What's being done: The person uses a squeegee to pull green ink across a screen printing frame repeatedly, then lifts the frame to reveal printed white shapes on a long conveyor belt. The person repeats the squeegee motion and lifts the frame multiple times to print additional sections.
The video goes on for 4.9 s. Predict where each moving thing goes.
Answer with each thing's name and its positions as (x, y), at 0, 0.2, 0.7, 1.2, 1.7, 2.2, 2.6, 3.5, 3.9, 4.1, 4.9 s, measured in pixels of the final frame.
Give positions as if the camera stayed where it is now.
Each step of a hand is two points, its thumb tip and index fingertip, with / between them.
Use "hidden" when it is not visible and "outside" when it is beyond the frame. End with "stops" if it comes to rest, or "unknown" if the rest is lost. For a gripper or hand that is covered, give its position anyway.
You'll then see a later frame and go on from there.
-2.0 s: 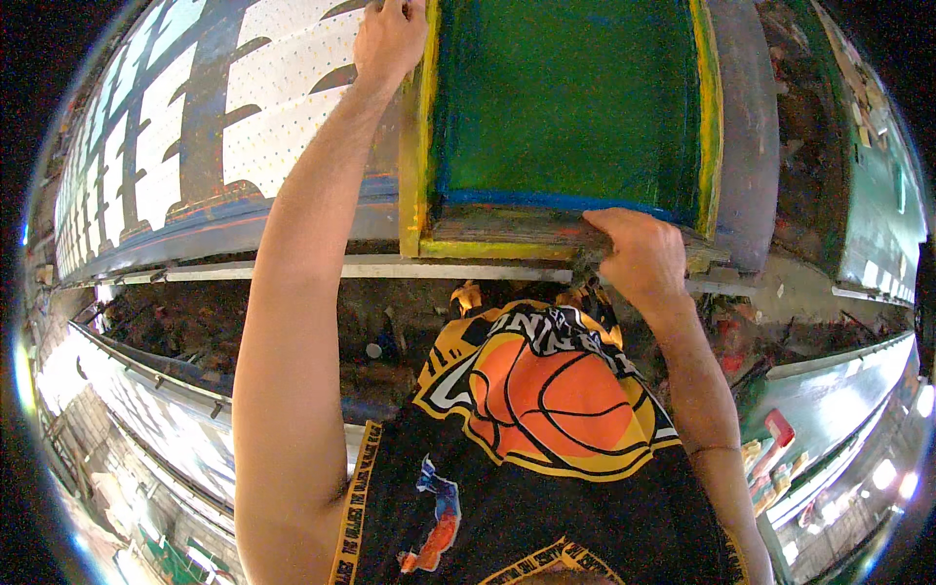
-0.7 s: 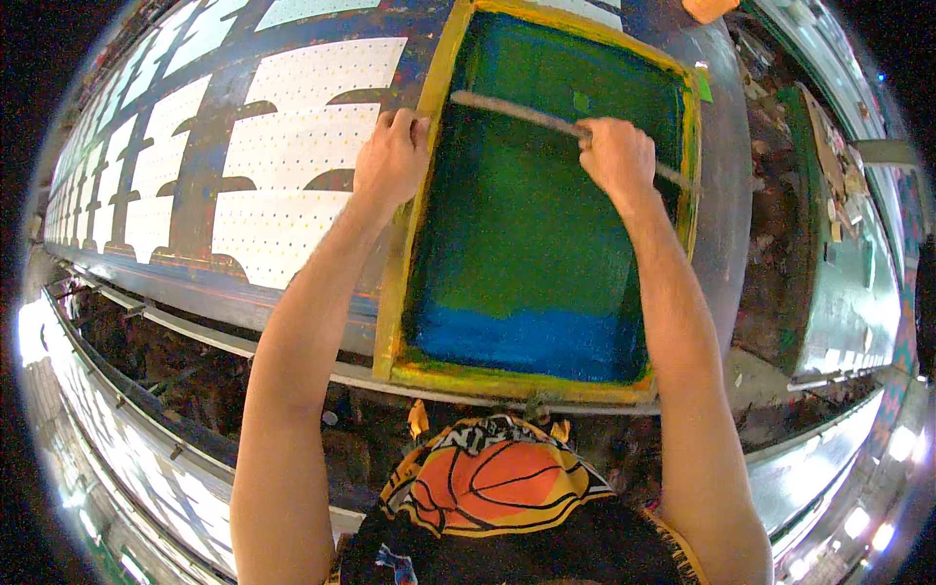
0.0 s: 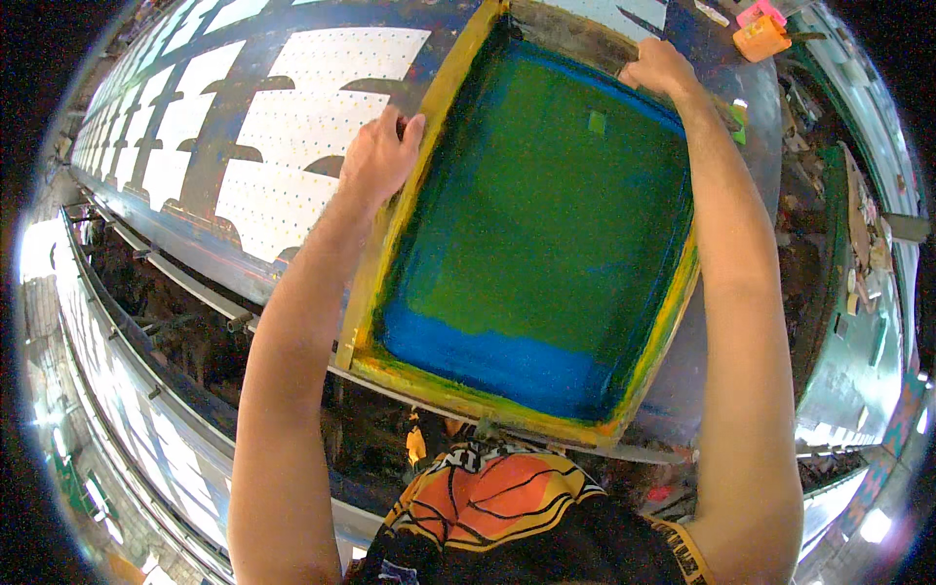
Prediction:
yellow screen printing frame with green mesh: (538, 208) (541, 218) (550, 220) (558, 209) (556, 199) (553, 219) (554, 220) (479, 421) (426, 560) outside (441, 564)
paint-stained wooden squeegee: (622, 56) (616, 93) (512, 337) (513, 358) (489, 401) (484, 390) (485, 392) (574, 488) (562, 527) (568, 538) (473, 485)
left hand: (419, 115)/(401, 124) (417, 104)/(402, 109) (424, 93)/(415, 93) (430, 90)/(417, 95) (427, 103)/(396, 91) (422, 110)/(391, 101) (424, 131)/(408, 105) (321, 479)/(292, 474) outside outside outside
right hand: (630, 72)/(635, 64) (622, 109)/(626, 95) (527, 353)/(525, 329) (532, 385)/(526, 359) (510, 437)/(520, 394) (629, 358)/(658, 337) (634, 358)/(655, 341) (666, 334)/(668, 305) (458, 468)/(418, 466) (442, 536)/(408, 537) (347, 520)/(339, 529)

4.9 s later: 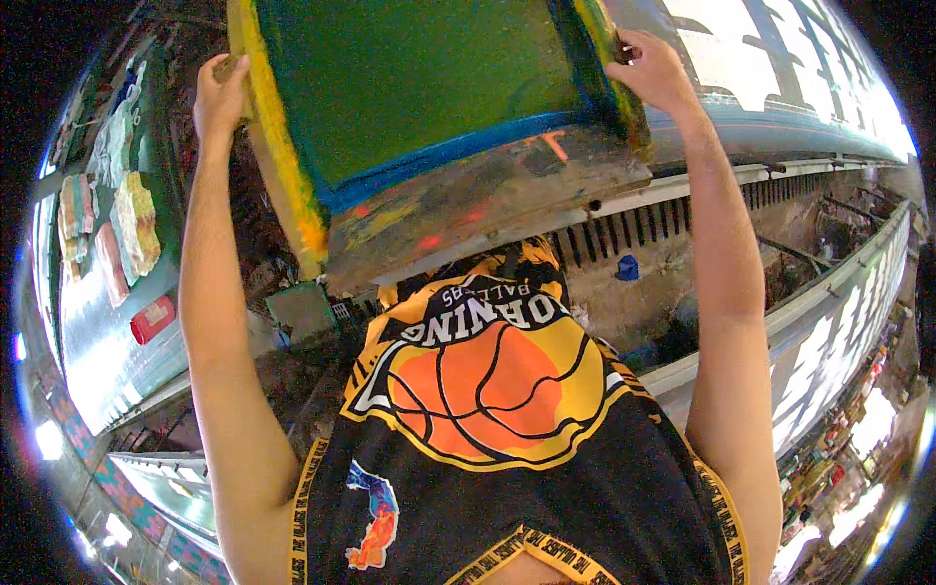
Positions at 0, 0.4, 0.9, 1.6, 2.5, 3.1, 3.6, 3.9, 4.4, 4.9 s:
yellow screen printing frame with green mesh: (424, 37) (489, 25) (495, 33) (485, 48) (503, 51) (517, 37) (495, 33) (496, 49) (495, 60) (502, 42)
paint-stained wooden squeegee: (486, 205) (531, 194) (523, 201) (541, 194) (554, 163) (556, 92) outside outside outside (556, 154)
left hand: (247, 55)/(224, 57) (318, 32)/(287, 31) (313, 49)/(281, 49) (319, 38)/(305, 42) (350, 28)/(350, 31) (373, 23)/(369, 33) (347, 47)/(342, 49) (341, 51)/(336, 53) (335, 45)/(334, 49) (347, 32)/(344, 38)
right hand: (608, 65)/(608, 35) (652, 75)/(655, 50) (640, 82)/(640, 55) (586, 207)/(550, 179) (603, 163)/(572, 143) (590, 101)/(562, 71) outside outside outside (587, 151)/(571, 141)

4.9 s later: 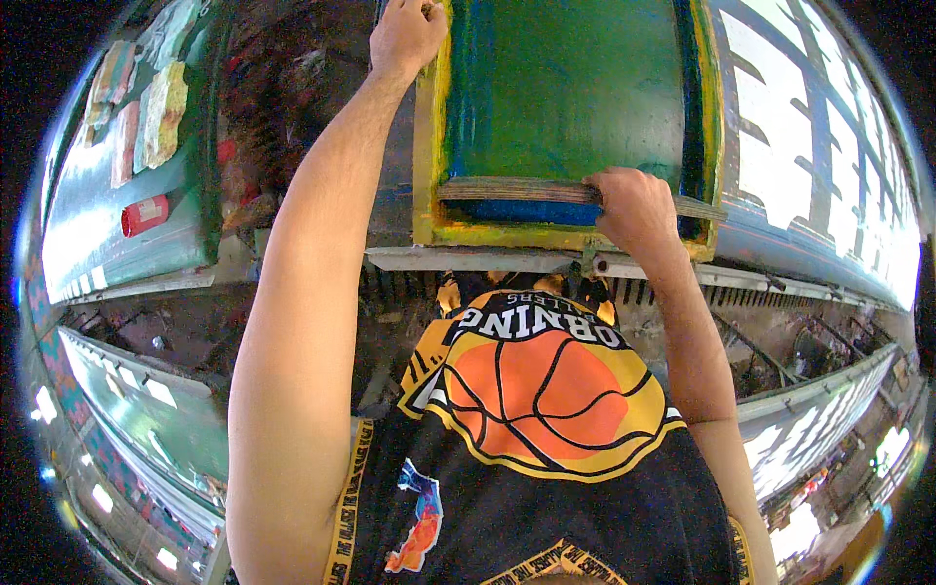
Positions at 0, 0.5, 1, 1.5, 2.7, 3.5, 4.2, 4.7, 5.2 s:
yellow screen printing frame with green mesh: (570, 70) (571, 74) (561, 63) (583, 64) (765, 123) (771, 137) (753, 141) (757, 146) (755, 134)
paint-stained wooden squeegee: (579, 193) (580, 209) (583, 238) (561, 240) (750, 257) (751, 268) (766, 258) (773, 243) (773, 189)
left hand: (433, 4)/(427, 9) (434, 3)/(422, 6) (414, 9)/(400, 9) (403, 15)/(387, 19) (658, 29)/(632, 16) (681, 45)/(652, 35) (701, 46)/(680, 48) (704, 48)/(685, 45) (696, 50)/(673, 46)
right hand: (609, 201)/(598, 186) (616, 221)/(602, 203) (604, 272)/(595, 235) (686, 193)/(702, 171) (806, 226)/(811, 206) (804, 236)/(812, 215) (777, 267)/(773, 246) (789, 259)/(783, 236) (785, 206)/(778, 186)

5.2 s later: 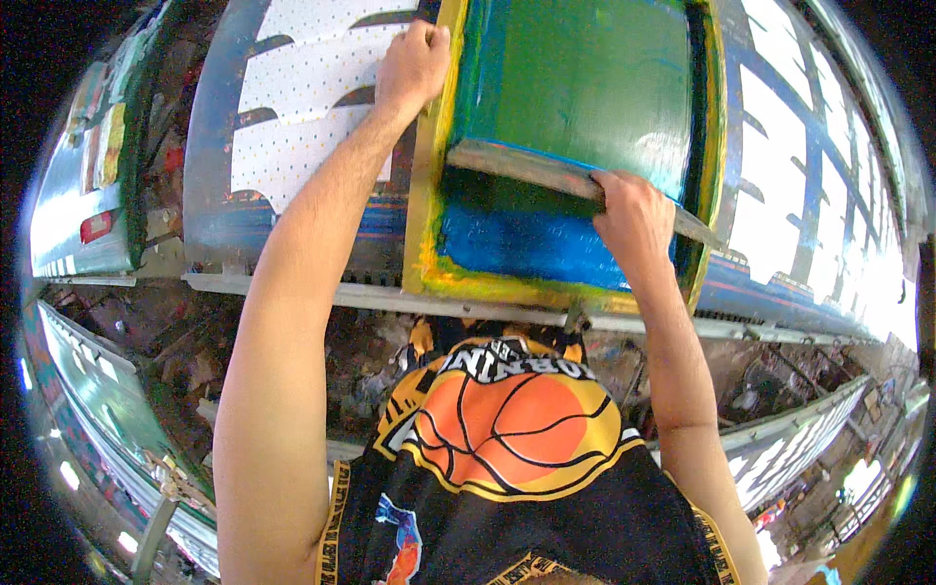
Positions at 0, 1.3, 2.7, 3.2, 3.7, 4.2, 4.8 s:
yellow screen printing frame with green mesh: (573, 114) (570, 130) (566, 101) (588, 113) (605, 116) (752, 174) (769, 199)
paint-stained wooden squeegee: (588, 183) outside (578, 300) (549, 290) (554, 296) (711, 309) (735, 318)
left hand: (445, 30)/(430, 35) (434, 31)/(419, 36) (429, 31)/(405, 28) (415, 34)/(391, 37) (410, 33)/(389, 34) (642, 44)/(612, 26) (694, 101)/(672, 80)
right hand: (611, 206)/(597, 177) (617, 10)/(619, 1) (620, 308)/(627, 275) (678, 249)/(691, 237) (700, 259)/(713, 253) (782, 278)/(786, 268) (786, 288)/(792, 273)

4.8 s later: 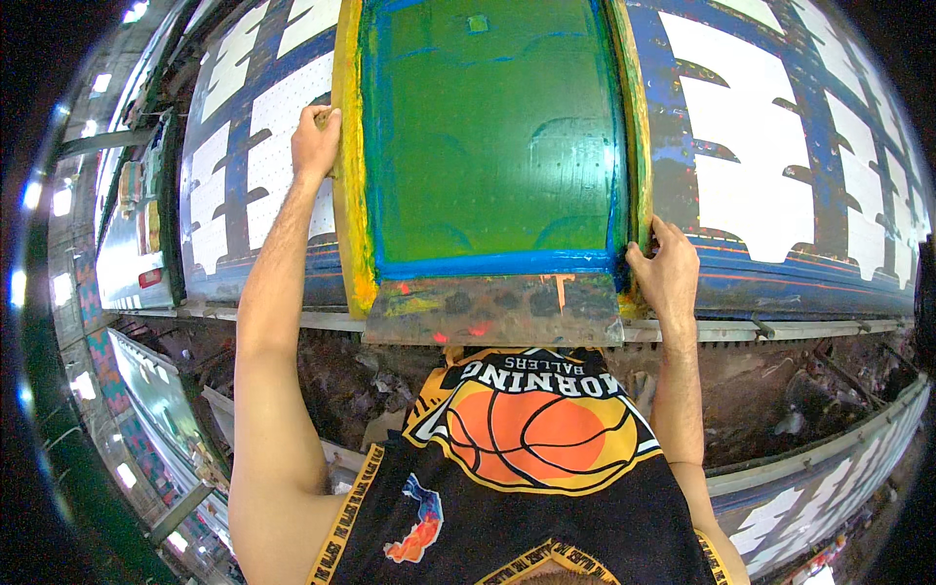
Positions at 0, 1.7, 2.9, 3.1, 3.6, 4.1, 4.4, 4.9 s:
yellow screen printing frame with green mesh: (490, 129) (486, 148) (484, 136) (491, 140) (491, 137) (499, 128) stops
paint-stained wooden squeegee: (494, 310) (490, 273) outside outside (500, 232) (495, 279) (492, 304) (498, 309)
left hand: (337, 112)/(323, 110) (357, 100)/(359, 103) (349, 110)/(346, 118) (348, 107)/(346, 115) (355, 97)/(355, 104) (365, 97)/(355, 99) (358, 101)/(347, 104) (349, 109)/(340, 115)
right hand: (636, 246)/(649, 217) (520, 276)/(497, 250) outside outside (533, 237)/(513, 219) (526, 288)/(515, 272) (515, 325)/(498, 295) (647, 243)/(663, 214)

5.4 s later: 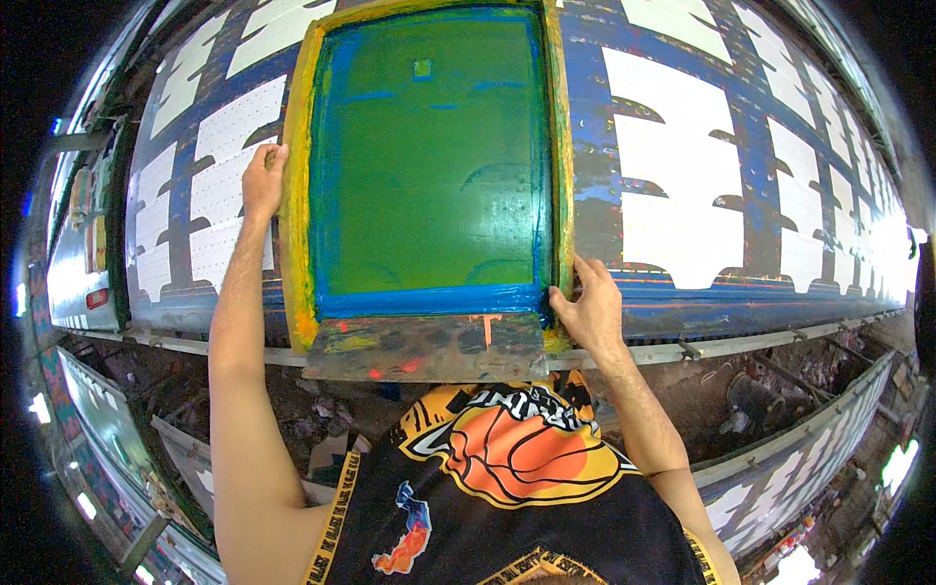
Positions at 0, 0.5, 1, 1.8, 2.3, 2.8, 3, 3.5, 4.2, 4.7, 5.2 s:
yellow screen printing frame with green mesh: (430, 164) (510, 144) (685, 171) (684, 198) (669, 189) (673, 193) (670, 190) (664, 187) (660, 191) (654, 188) (659, 177)
paint-stained wooden squeegee: (427, 348) (509, 345) (680, 333) (679, 339) (686, 324) (689, 306) (684, 303) (677, 113) (658, 49) (688, 235) (689, 301)
left hand: (285, 147)/(278, 149) (313, 110)/(307, 112) (549, 102)/(524, 100) (555, 116)/(528, 110) (577, 113)/(555, 111) (586, 114)/(561, 109) (584, 110)/(560, 112) (557, 108)/(538, 120) (546, 112)/(529, 125) (546, 99)/(524, 106) (550, 98)/(533, 107)
right hand: (555, 291)/(573, 256) (648, 275)/(660, 236) (751, 282)/(757, 255) (751, 305)/(761, 278) (707, 334)/(694, 310) (715, 321)/(700, 297) (705, 317)/(695, 289) (687, 125)/(687, 114) (673, 55)/(672, 48) (707, 244)/(699, 233) (712, 311)/(698, 293)

